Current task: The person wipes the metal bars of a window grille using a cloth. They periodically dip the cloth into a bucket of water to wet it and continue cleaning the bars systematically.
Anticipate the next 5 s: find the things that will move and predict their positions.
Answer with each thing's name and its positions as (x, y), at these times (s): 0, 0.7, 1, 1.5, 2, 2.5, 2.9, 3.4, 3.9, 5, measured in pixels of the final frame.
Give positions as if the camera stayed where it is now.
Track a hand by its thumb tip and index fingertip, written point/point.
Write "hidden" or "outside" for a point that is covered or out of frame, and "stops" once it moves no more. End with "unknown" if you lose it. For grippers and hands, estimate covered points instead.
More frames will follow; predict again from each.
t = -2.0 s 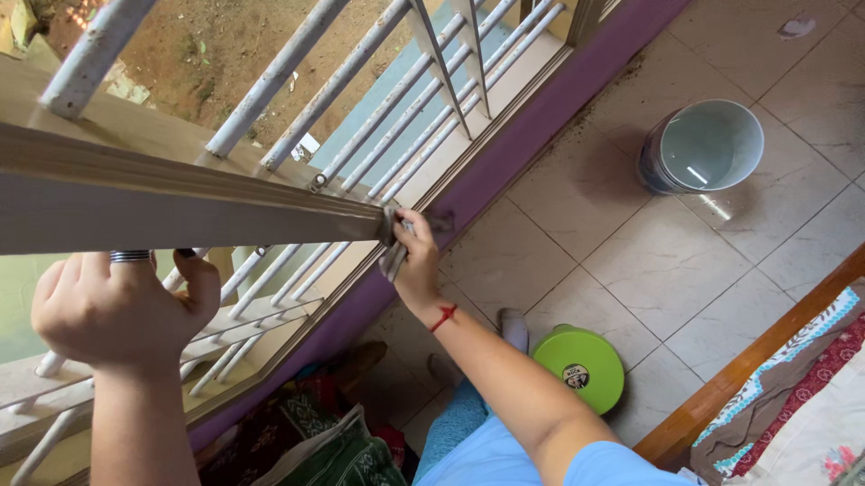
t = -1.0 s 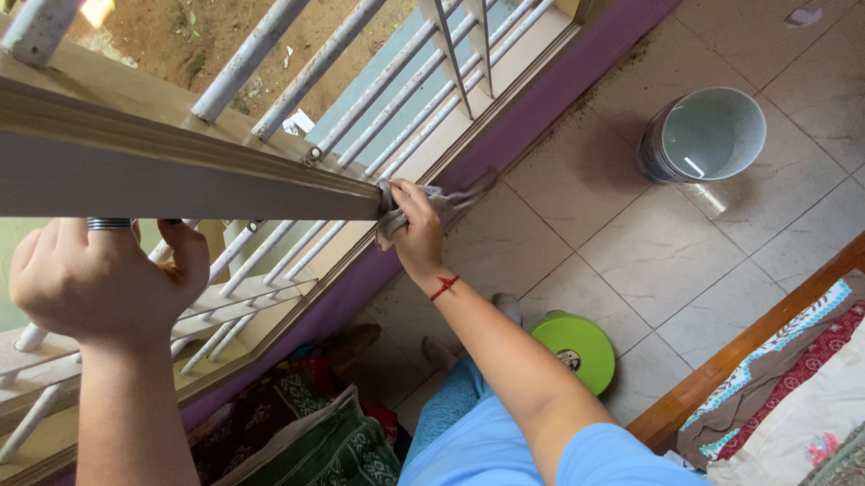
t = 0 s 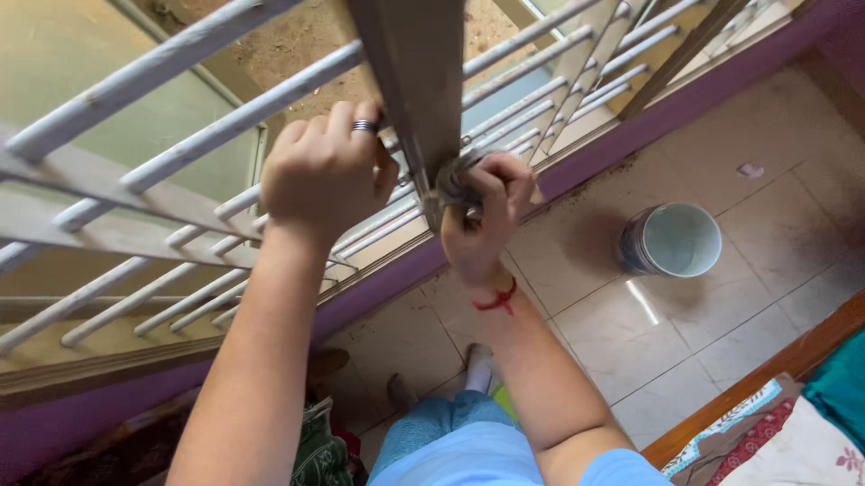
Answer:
grey cleaning cloth: (459, 182) (460, 194) (445, 215) (450, 228) (454, 209) (482, 244) (417, 264) (442, 247) (445, 249) (342, 277)
left hand: (379, 140)/(362, 118) (392, 120)/(385, 94) (355, 226)/(364, 200) (338, 270)/(325, 267) (342, 247)/(343, 248) (351, 241)/(358, 246) (359, 239)/(366, 242) (353, 240)/(362, 240) (345, 244)/(354, 244) (254, 396)/(241, 379)
right hand: (451, 186)/(460, 172) (453, 215)/(445, 185) (446, 228)/(443, 195) (459, 228)/(463, 205) (471, 205)/(478, 179) (470, 248)/(474, 218) (416, 287)/(431, 251) (430, 263)/(454, 231) (443, 261)/(459, 226) (343, 314)/(333, 284)

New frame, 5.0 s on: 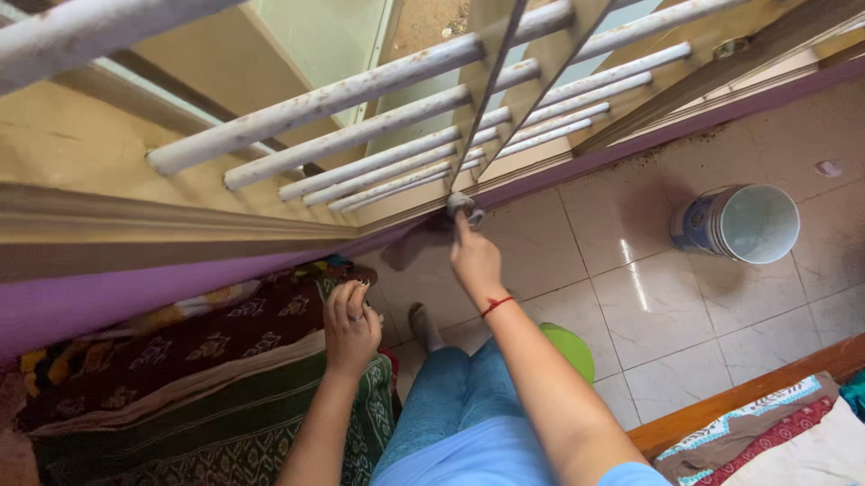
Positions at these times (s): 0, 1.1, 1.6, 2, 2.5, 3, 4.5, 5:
grey cleaning cloth: (459, 212) (437, 225) (472, 210) (463, 212) (363, 243) (356, 227) (471, 204) (467, 194)
left hand: (366, 307)/(366, 288) (386, 300)/(380, 276) (399, 292)/(394, 265) (405, 295)/(397, 265) (372, 296)/(351, 265) (374, 299)/(354, 267) (433, 290)/(422, 254) (504, 253)/(480, 217)
right hand: (451, 249)/(449, 216) (433, 251)/(420, 224) (460, 234)/(460, 209) (445, 238)/(444, 217) (380, 226)/(378, 191) (368, 224)/(356, 196) (475, 204)/(471, 181) (476, 200)/(473, 183)

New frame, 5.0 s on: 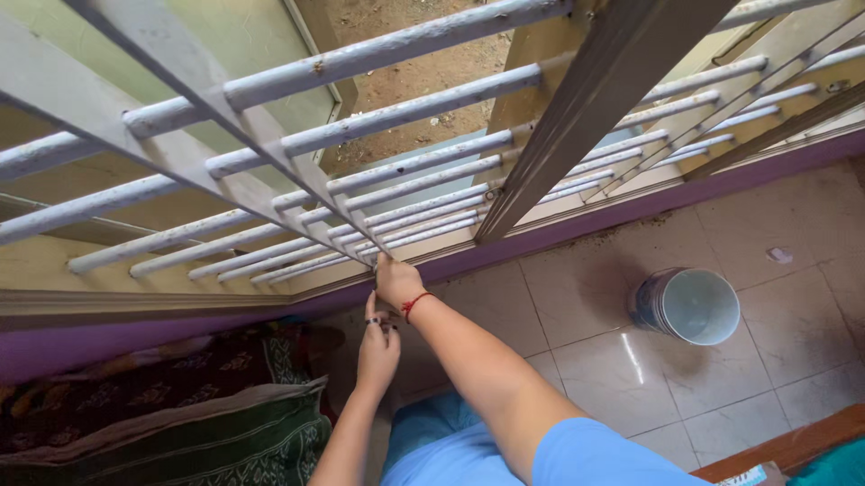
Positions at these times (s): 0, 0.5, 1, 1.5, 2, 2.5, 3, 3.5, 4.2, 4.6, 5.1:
grey cleaning cloth: (377, 267) (485, 252) (541, 251) (539, 234) (541, 238) (544, 234) (595, 228) (638, 216) (669, 212) (648, 204) (649, 204)
left hand: (393, 332)/(370, 296) (456, 320)/(437, 284) (514, 309)/(498, 271) (502, 300)/(491, 259) (535, 299)/(538, 270) (578, 251)/(597, 223) (582, 204)/(579, 189) (592, 203)/(584, 187) (577, 205)/(570, 193) (576, 204)/(570, 191) (582, 208)/(575, 195)
right hand: (386, 273)/(384, 257) (483, 274)/(474, 241) (548, 262)/(542, 244) (517, 253)/(509, 217) (528, 246)/(525, 221) (539, 246)/(539, 221) (562, 237)/(582, 226) (613, 217)/(621, 213) (636, 222)/(654, 200) (631, 217)/(631, 193) (632, 219)/(623, 198)

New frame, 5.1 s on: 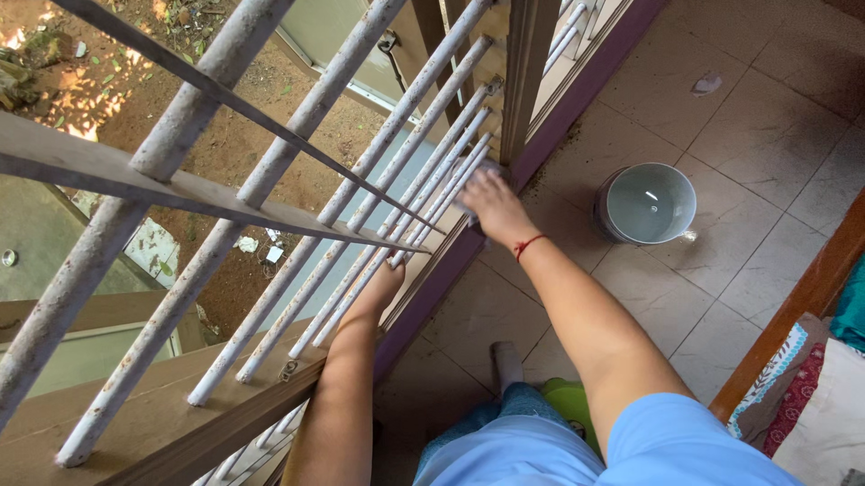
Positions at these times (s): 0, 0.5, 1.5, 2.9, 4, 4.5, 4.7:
grey cleaning cloth: (480, 182) (461, 212) (424, 258) (431, 240) (469, 211) (457, 210) (461, 212)
left hand: (401, 260)/(393, 247) (397, 251)/(387, 243) (393, 256)/(389, 243) (386, 255)/(387, 245) (381, 255)/(386, 249) (386, 251)/(390, 241) (398, 251)/(397, 242)
right hand: (475, 207)/(454, 194) (459, 234)/(443, 217) (424, 251)/(410, 234) (421, 252)/(418, 241) (430, 221)/(425, 212) (431, 221)/(430, 217) (446, 229)/(444, 221)

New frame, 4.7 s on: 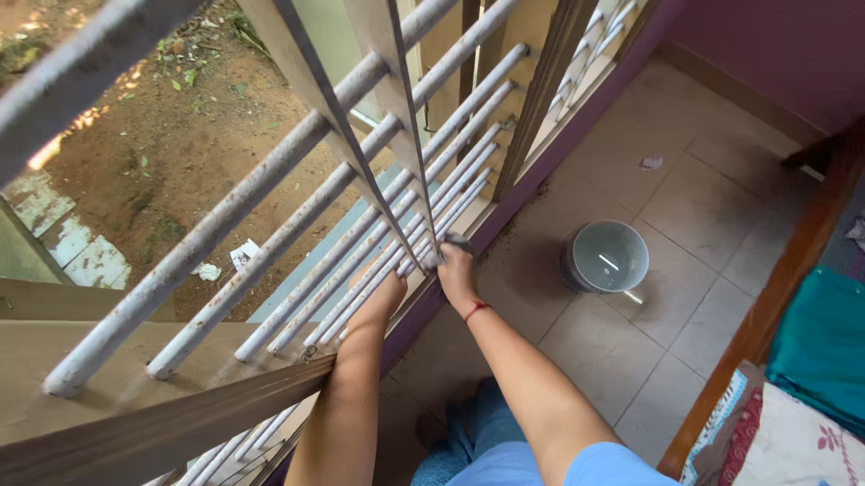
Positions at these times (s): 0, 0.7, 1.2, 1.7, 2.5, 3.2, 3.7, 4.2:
grey cleaning cloth: (454, 243) (470, 244) (503, 215) (500, 212) (494, 211) (505, 200) (492, 200) (501, 200)
left hand: (397, 270)/(396, 262) (412, 279)/(406, 273) (417, 276)/(407, 269) (417, 280)/(405, 258) (410, 266)/(403, 254) (416, 278)/(404, 275) (409, 286)/(406, 280) (405, 286)/(388, 248)
right hand: (438, 257)/(437, 250) (470, 258)/(453, 241) (471, 240)/(462, 229) (506, 225)/(486, 212) (506, 226)/(492, 205) (516, 213)/(506, 202) (507, 216)/(493, 200) (516, 213)/(499, 203)

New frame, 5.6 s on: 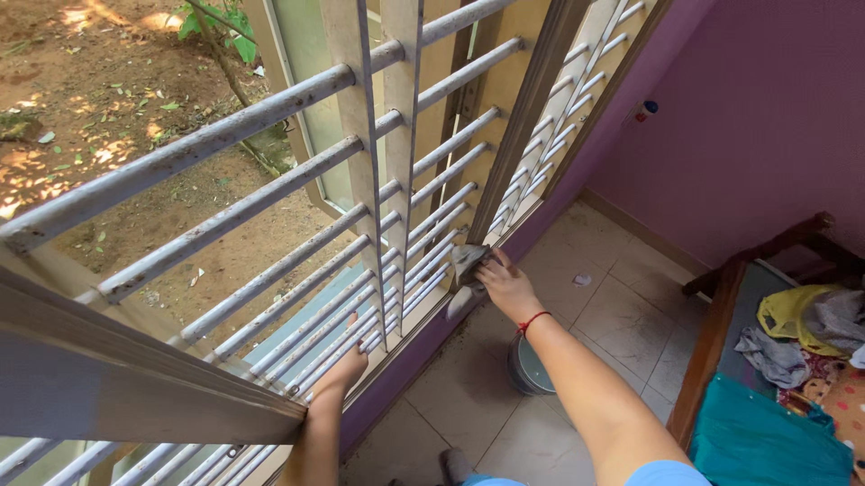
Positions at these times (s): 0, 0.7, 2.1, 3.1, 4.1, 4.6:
grey cleaning cloth: (466, 267) (439, 293) (408, 307) (483, 268) (497, 224) (490, 221)
left hand: (354, 346)/(356, 316) (353, 351)/(355, 325) (354, 348)/(355, 333) (425, 348)/(403, 353) (502, 238)/(495, 221) (490, 229)/(475, 239)
right hand: (486, 278)/(474, 267) (448, 270)/(442, 257) (413, 325)/(402, 313) (496, 273)/(475, 259) (505, 236)/(503, 207) (488, 233)/(490, 206)

